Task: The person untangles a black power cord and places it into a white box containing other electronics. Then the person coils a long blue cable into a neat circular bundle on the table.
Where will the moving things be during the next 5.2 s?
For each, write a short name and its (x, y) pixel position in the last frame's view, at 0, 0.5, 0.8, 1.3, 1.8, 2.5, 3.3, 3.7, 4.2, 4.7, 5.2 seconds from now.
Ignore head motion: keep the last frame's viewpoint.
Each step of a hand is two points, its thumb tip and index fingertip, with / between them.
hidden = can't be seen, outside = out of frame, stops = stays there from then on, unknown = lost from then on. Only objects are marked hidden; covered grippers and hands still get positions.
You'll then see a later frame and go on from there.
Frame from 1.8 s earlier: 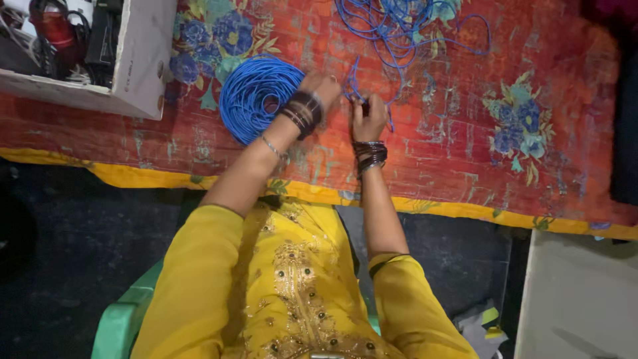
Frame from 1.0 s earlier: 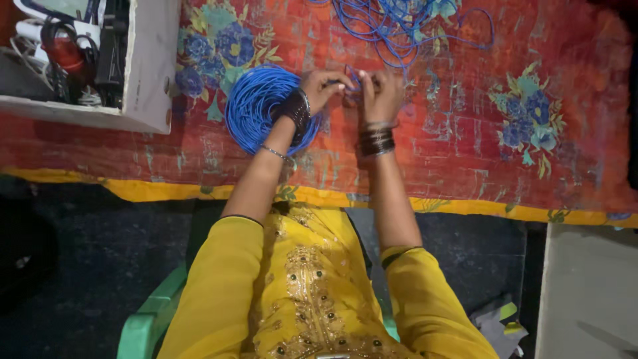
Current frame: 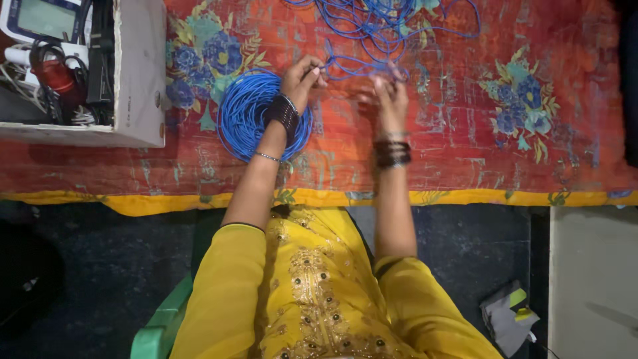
left hand: (319, 70)/(323, 70) (329, 83)/(326, 86) (325, 70)/(323, 74) (309, 59)/(311, 62) (310, 58)/(311, 64) (312, 60)/(314, 61) (331, 84)/(332, 79) (316, 63)/(319, 64) (323, 82)/(331, 58) (323, 75)/(328, 74) (287, 48)/(293, 50)
right hand: (380, 84)/(386, 73) (353, 59)/(356, 45) (334, 84)/(338, 77) (401, 92)/(394, 100) (428, 95)/(425, 93) (350, 97)/(350, 95) (336, 89)/(341, 68) (339, 96)/(346, 80) (348, 94)/(355, 88) (369, 82)/(379, 78) (311, 139)/(320, 136)

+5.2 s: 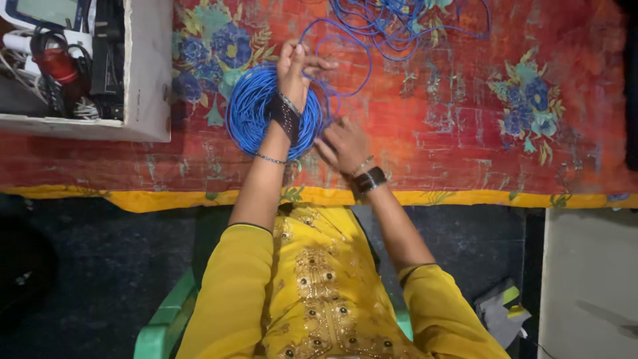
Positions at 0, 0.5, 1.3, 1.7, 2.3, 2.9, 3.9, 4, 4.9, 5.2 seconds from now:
long blue cable: (272, 110) (269, 115) (277, 116) (278, 117) (280, 114) (277, 112) (289, 115) (288, 115) (283, 117) (287, 121)
left hand: (299, 45)/(305, 47) (304, 49)/(313, 54) (297, 52)/(307, 51) (324, 71)/(323, 42) (338, 80)/(347, 65) (325, 64)/(332, 56) (287, 107)/(265, 71) (285, 105)/(259, 74) (287, 117)/(265, 63) (291, 118)/(289, 69)
right hand: (320, 139)/(329, 136) (386, 77)/(375, 82) (361, 81)/(371, 76) (439, 68)/(445, 59) (518, 80)/(509, 79) (344, 96)/(343, 71) (321, 80)/(321, 83) (320, 85)/(322, 82) (300, 110)/(300, 72) (293, 110)/(287, 76)

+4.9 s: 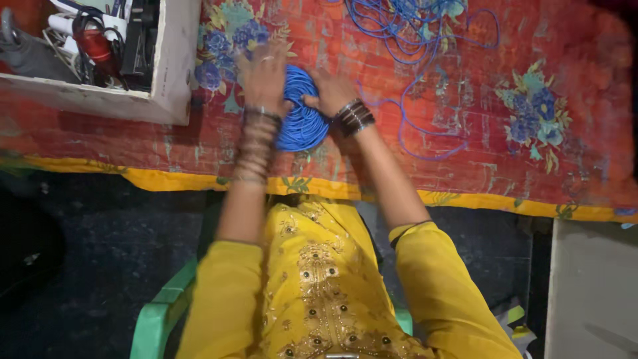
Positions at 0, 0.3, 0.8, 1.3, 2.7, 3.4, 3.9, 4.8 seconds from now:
left hand: (293, 106)/(277, 51) (297, 108)/(298, 62) (275, 98)/(248, 75) (273, 99)/(239, 78) (275, 105)/(239, 82) (286, 120)/(240, 82) (299, 106)/(296, 61) (278, 95)/(248, 74)
right hand: (306, 101)/(310, 65) (300, 98)/(297, 66) (331, 81)/(324, 74) (297, 117)/(327, 97) (330, 125)/(326, 109) (306, 109)/(314, 75) (304, 101)/(302, 68) (367, 113)/(366, 106)

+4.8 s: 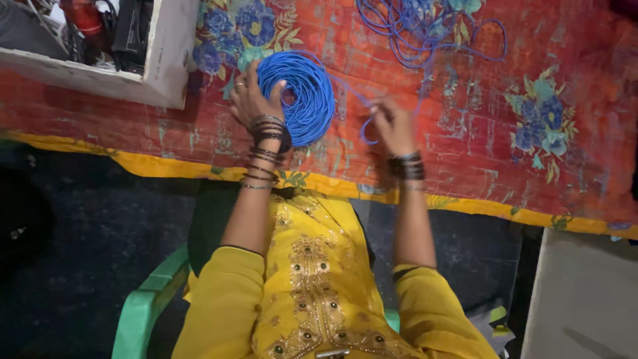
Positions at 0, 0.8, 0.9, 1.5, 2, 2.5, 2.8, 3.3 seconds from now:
long blue cable: (291, 98) (289, 97) (290, 97) (282, 102) (280, 98) (287, 104) (288, 107) (283, 120)
left hand: (285, 86)/(256, 61) (280, 86)/(250, 61) (279, 88)/(250, 62) (309, 87)/(325, 84) (277, 93)/(262, 55) (280, 97)/(242, 78) (286, 104)/(235, 78) (288, 117)/(310, 76)
right hand: (373, 112)/(373, 105) (296, 118)/(335, 113) (294, 112)/(334, 115) (295, 117)/(333, 100) (365, 100)/(367, 99) (323, 125)/(335, 104) (297, 121)/(337, 95) (304, 117)/(307, 84)

